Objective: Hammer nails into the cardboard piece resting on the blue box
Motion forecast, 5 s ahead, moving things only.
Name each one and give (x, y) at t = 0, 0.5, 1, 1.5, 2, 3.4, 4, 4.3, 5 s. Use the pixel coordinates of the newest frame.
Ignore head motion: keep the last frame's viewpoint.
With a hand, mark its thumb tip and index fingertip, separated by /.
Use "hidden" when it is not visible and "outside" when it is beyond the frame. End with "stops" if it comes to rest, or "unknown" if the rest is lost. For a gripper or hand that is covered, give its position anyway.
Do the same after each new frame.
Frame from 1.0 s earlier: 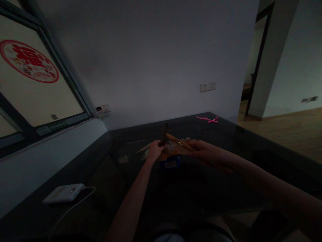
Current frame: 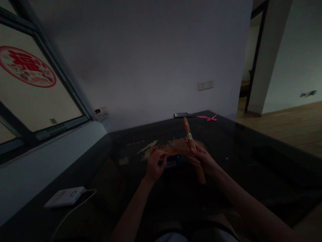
small metal nail: hidden hidden hidden (175, 166) (171, 139) (171, 142) (171, 142) stops
left hand: (165, 157)/(167, 154) (183, 181)/(182, 177) (179, 178)/(182, 176) (174, 167)/(176, 166) (170, 139)/(170, 140) (169, 142)/(171, 140) (171, 144)/(171, 143) stops
right hand: (191, 149)/(187, 143) (191, 151)/(188, 145) (192, 151)/(189, 145) (192, 150)/(190, 145) (191, 152)/(188, 147) (188, 154)/(186, 149) (193, 149)/(189, 143) (193, 151)/(192, 149) (192, 150)/(191, 148)

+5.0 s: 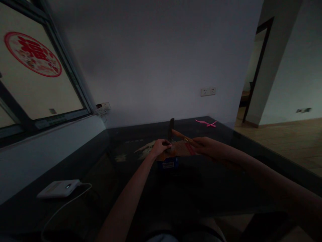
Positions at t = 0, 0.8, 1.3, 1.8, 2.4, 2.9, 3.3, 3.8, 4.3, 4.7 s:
wooden-handled hammer: (186, 139) (185, 141) (186, 142) (187, 141) (187, 143) (196, 141) (195, 142) stops
small metal nail: hidden hidden hidden hidden hidden hidden hidden hidden (181, 155) (174, 141)
left hand: (171, 146)/(171, 145) (171, 147)/(171, 146) (171, 147)/(171, 146) (171, 147)/(171, 146) (170, 147)/(171, 147) (167, 144)/(169, 142) (178, 179)/(180, 177) (179, 176)/(179, 176) (179, 157)/(181, 155) (172, 141)/(172, 140)

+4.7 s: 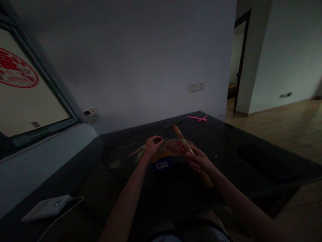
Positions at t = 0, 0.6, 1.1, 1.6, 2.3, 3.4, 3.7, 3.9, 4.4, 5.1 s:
wooden-handled hammer: (183, 142) (182, 142) (181, 142) (176, 139) (175, 138) (178, 138) (181, 140) (184, 142) stops
left hand: (163, 140)/(163, 140) (164, 143)/(164, 143) (165, 144)/(164, 144) (165, 145)/(164, 144) (165, 146)/(164, 145) (165, 146)/(164, 145) (165, 146)/(164, 144) (160, 141)/(159, 137) (171, 172)/(171, 170) (168, 160)/(170, 156)

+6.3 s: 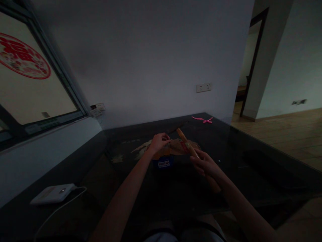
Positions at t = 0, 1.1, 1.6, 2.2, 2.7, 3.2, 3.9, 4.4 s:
wooden-handled hammer: (187, 145) (185, 137) (185, 138) (183, 140) stops
right hand: (190, 157)/(185, 151) (192, 151)/(189, 148) (192, 153)/(188, 149) (192, 153)/(188, 149) (192, 153)/(187, 150) stops

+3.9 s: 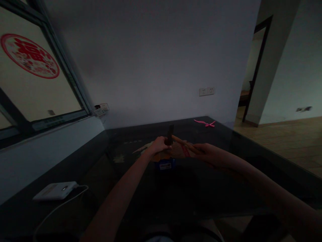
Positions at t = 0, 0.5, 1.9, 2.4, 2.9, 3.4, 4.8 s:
wooden-handled hammer: (186, 144) (185, 144) (185, 144) (189, 142) (185, 141) (168, 144) (172, 143)
right hand: (193, 156)/(188, 152) (192, 156)/(188, 153) (193, 157)/(187, 153) (197, 157)/(192, 153) (190, 156)/(186, 151) (174, 157)/(171, 153) (179, 155)/(174, 152)

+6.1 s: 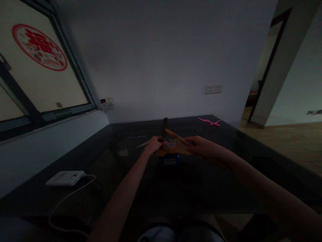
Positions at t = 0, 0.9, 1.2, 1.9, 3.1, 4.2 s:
wooden-handled hammer: (179, 138) (178, 139) (184, 137) (204, 137) (197, 146) (200, 147)
left hand: (166, 143)/(166, 142) (161, 143)/(160, 141) (159, 142)/(160, 141) (160, 163)/(160, 154) (163, 143)/(163, 143) (163, 144)/(163, 144)
right hand: (186, 151)/(182, 149) (182, 152)/(177, 147) (188, 149)/(184, 147) (206, 148)/(200, 140) (199, 154)/(192, 151) (201, 154)/(195, 151)

